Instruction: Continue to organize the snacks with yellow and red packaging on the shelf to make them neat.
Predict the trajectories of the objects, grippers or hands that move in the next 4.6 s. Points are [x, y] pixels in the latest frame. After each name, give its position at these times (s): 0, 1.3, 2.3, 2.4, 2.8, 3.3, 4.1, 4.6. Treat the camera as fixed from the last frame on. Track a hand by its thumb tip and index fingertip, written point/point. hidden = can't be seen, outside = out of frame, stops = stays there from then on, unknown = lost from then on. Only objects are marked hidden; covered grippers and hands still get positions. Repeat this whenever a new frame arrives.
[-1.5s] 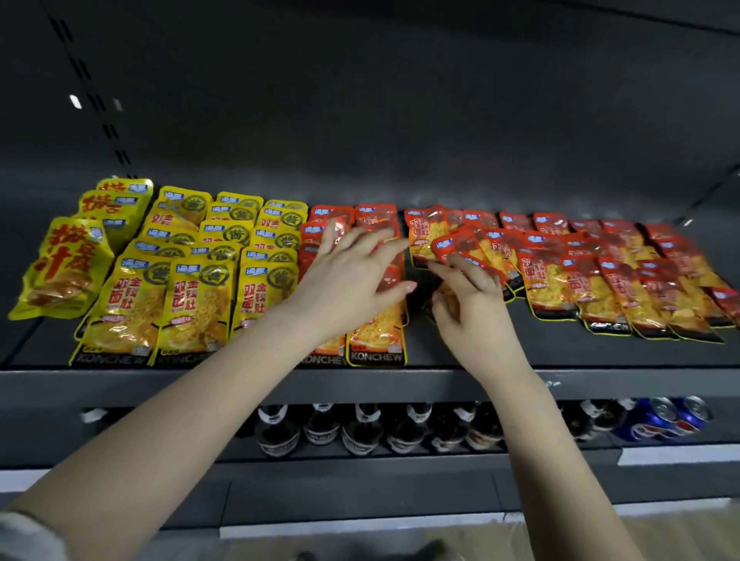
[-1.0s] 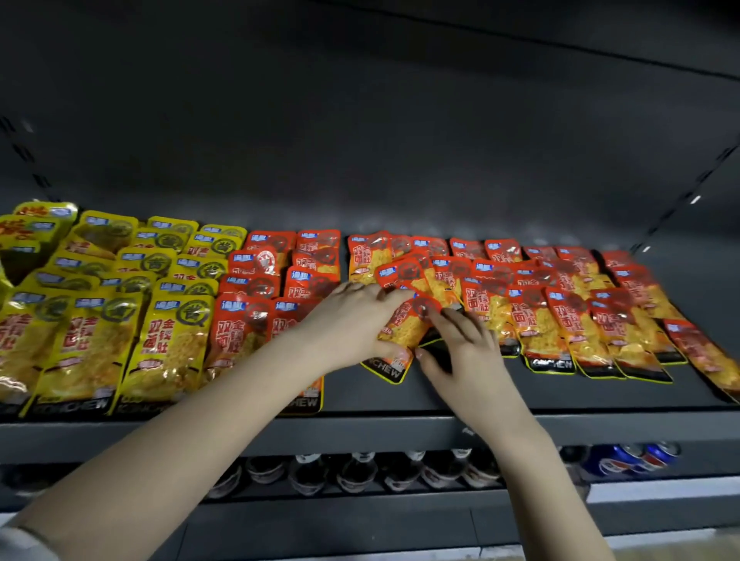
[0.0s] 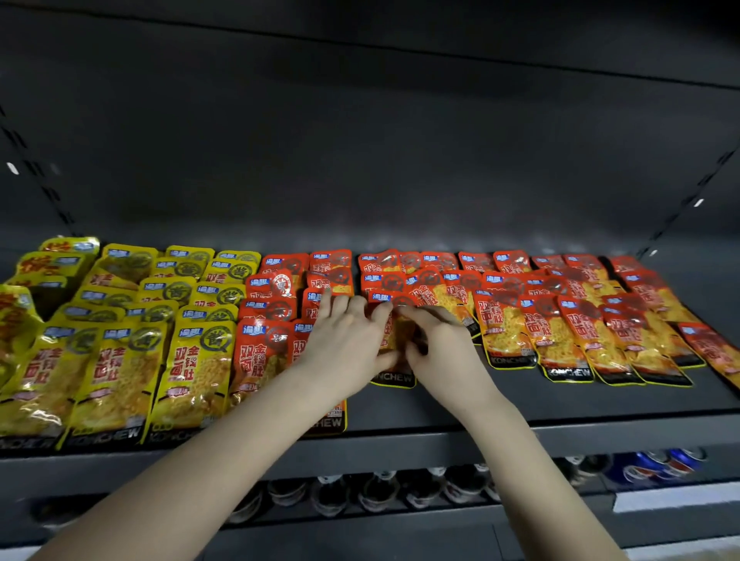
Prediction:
red snack packet: [394, 340] [386, 316] [387, 290] stops
red snack packet: [504, 329] [504, 329] [510, 323] [516, 324] [522, 342] [429, 346] [394, 338] [388, 329]
left hand: [400, 346]/[391, 290] [415, 340]/[402, 287] [520, 366]/[514, 289] [524, 369]/[521, 287] [522, 368]/[542, 276] [422, 377]/[477, 289] [389, 371]/[388, 291] [381, 372]/[387, 287]
right hand: [413, 340]/[398, 301] [425, 339]/[416, 311] [517, 347]/[514, 304] [520, 344]/[518, 302] [530, 353]/[521, 305] [429, 361]/[418, 335] [382, 357]/[398, 309] [385, 358]/[391, 316]

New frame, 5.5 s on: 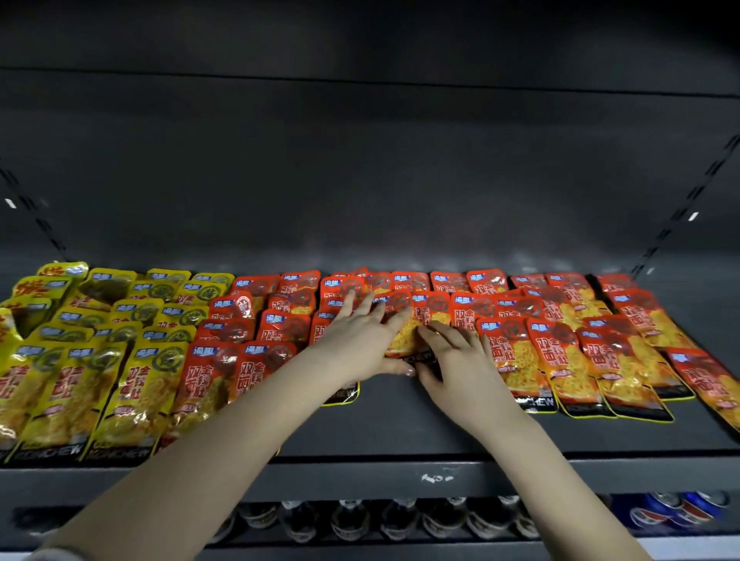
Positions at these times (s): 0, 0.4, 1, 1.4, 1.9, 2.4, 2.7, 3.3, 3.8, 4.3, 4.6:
red snack packet: [402, 331] [411, 355] [425, 366] [400, 379] [323, 394] [324, 394] [321, 395] [321, 407] [323, 393] stops
red snack packet: [473, 315] [473, 315] [473, 315] [473, 315] [473, 315] [473, 315] [473, 315] [473, 315] [429, 327] [426, 321] [420, 306]
left hand: [416, 367]/[411, 301] [427, 387]/[432, 316] [450, 397]/[455, 311] [418, 415]/[435, 309] [346, 432]/[353, 330] [345, 432]/[355, 334] [345, 431]/[355, 335] [374, 408]/[382, 317] [436, 358]/[430, 292] [426, 346]/[411, 285] [425, 329]/[407, 275]
right hand: [416, 360]/[418, 318] [423, 378]/[419, 332] [455, 391]/[437, 362] [414, 413]/[405, 371] [338, 421]/[334, 371] [337, 415]/[331, 371] [336, 408]/[346, 371] [374, 387]/[376, 363] [440, 356]/[459, 317] [436, 353]/[444, 301] [418, 356]/[428, 295]

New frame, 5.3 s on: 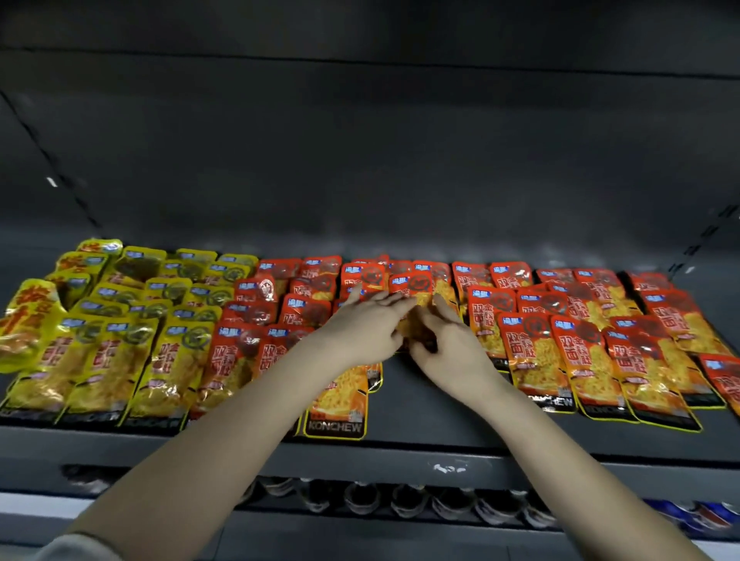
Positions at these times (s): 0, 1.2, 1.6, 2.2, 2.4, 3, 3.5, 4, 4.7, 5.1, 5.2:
red snack packet: [414, 310] [393, 304] [397, 301] stops
red snack packet: [536, 360] [536, 360] [536, 360] [539, 362] [541, 363] [538, 370] [483, 355] [413, 356] [409, 352] [403, 339] [398, 333]
left hand: [402, 327]/[417, 289] [398, 325]/[411, 286] [442, 332]/[454, 287] [560, 386]/[565, 308] [568, 397]/[574, 315] [552, 407]/[584, 324] [495, 395]/[527, 312] [432, 387]/[426, 284] [412, 399]/[380, 317] [402, 382]/[384, 306] [397, 374]/[386, 302]
right hand: [414, 341]/[412, 303] [399, 341]/[398, 301] [444, 340]/[438, 299] [556, 367]/[567, 318] [562, 373]/[576, 323] [549, 380]/[540, 339] [496, 377]/[475, 342] [420, 364]/[416, 312] [409, 368]/[431, 307] [406, 359]/[410, 303] [400, 351]/[405, 305]

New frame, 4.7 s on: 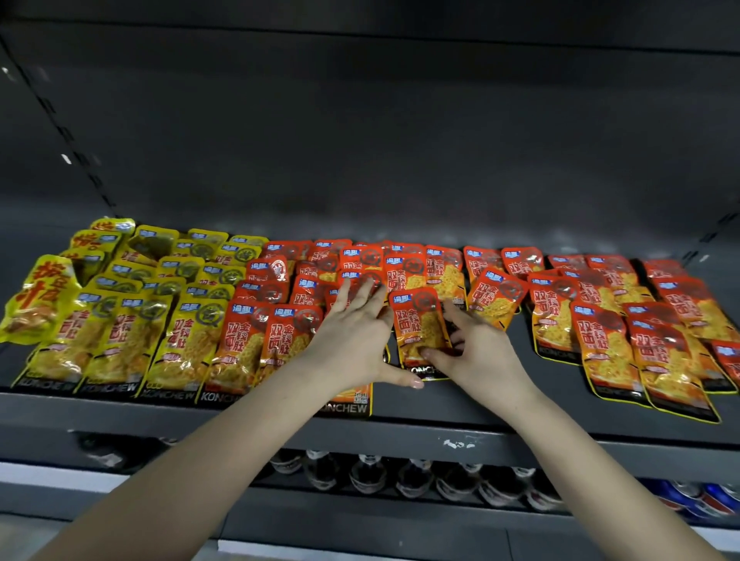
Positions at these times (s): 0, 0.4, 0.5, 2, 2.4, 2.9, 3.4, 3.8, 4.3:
red snack packet: [420, 333] [414, 320] [408, 315] [401, 296] [401, 296] [401, 296] hidden hidden hidden
red snack packet: [495, 298] [495, 298] [495, 298] [490, 308] [491, 303] [507, 306] [411, 324] [402, 333] [402, 337]
left hand: [422, 378]/[391, 298] [413, 361]/[396, 288] [408, 354]/[397, 283] [480, 340]/[477, 290] [494, 348]/[474, 284] [505, 349]/[484, 282] [416, 366]/[381, 309] [400, 376]/[373, 312] [402, 377]/[392, 312]
right hand: [420, 348]/[442, 289] [417, 339]/[422, 284] [411, 332]/[416, 287] [493, 348]/[504, 313] [497, 328]/[500, 299] [516, 339]/[515, 293] [425, 366]/[414, 317] [407, 367]/[406, 321] [409, 363]/[414, 325]

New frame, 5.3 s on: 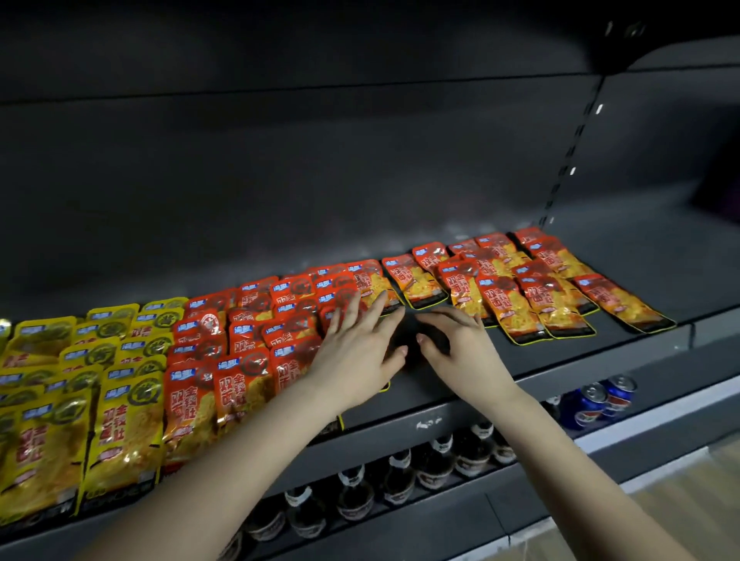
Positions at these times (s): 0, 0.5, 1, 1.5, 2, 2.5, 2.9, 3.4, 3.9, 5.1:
red snack packet: [555, 305] [555, 305] [558, 302] [565, 297] [514, 311] [385, 359] [359, 368] [358, 369] [359, 366] [370, 371]
left hand: [406, 343]/[403, 300] [519, 313]/[503, 263] [561, 321]/[541, 263] [565, 321]/[558, 256] [506, 325]/[510, 258] [392, 372]/[376, 290] [367, 373]/[341, 307] [361, 366]/[335, 312] [365, 360]/[343, 310] [528, 323]/[500, 262]
right hand: [419, 336]/[415, 314] [520, 305]/[514, 278] [552, 304]/[545, 273] [566, 301]/[558, 266] [513, 322]/[502, 280] [399, 370]/[377, 323] [370, 383]/[350, 336] [370, 383]/[351, 357] [377, 371]/[357, 342] [510, 311]/[514, 257]

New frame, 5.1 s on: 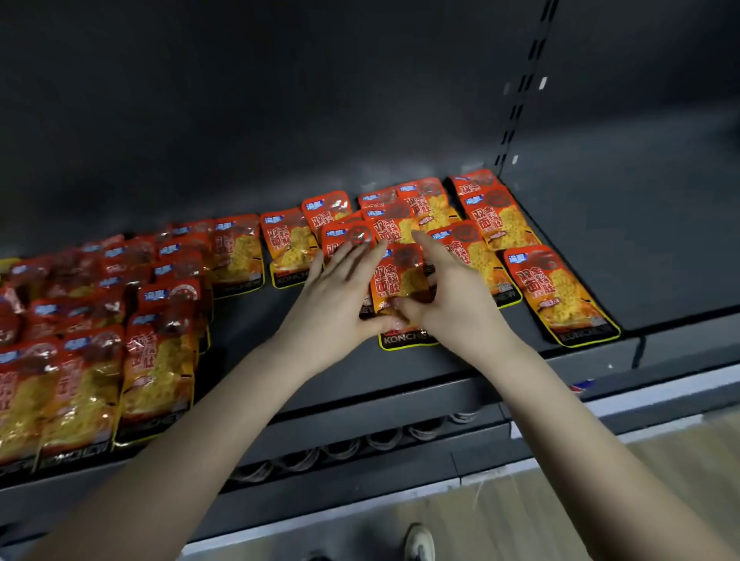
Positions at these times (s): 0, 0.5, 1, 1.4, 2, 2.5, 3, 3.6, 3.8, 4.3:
red snack packet: [402, 294] [402, 290] [296, 294] [251, 285] [242, 291] [241, 282] [236, 280] [238, 272] stops
left hand: [407, 319]/[387, 231] [403, 312]/[383, 218] [288, 310]/[278, 214] [243, 291]/[238, 225] [227, 313]/[227, 256] [226, 308]/[227, 246] [242, 323]/[239, 248] [277, 304]/[277, 234] [324, 298]/[322, 228] [486, 304]/[485, 235]
right hand: [392, 300]/[412, 222] [404, 290]/[410, 209] [306, 292]/[294, 218] [263, 280]/[252, 219] [234, 281]/[242, 230] [249, 262]/[255, 226] [255, 258]/[266, 221] [308, 249]/[296, 204] [348, 256]/[337, 207] [520, 262]/[515, 219]

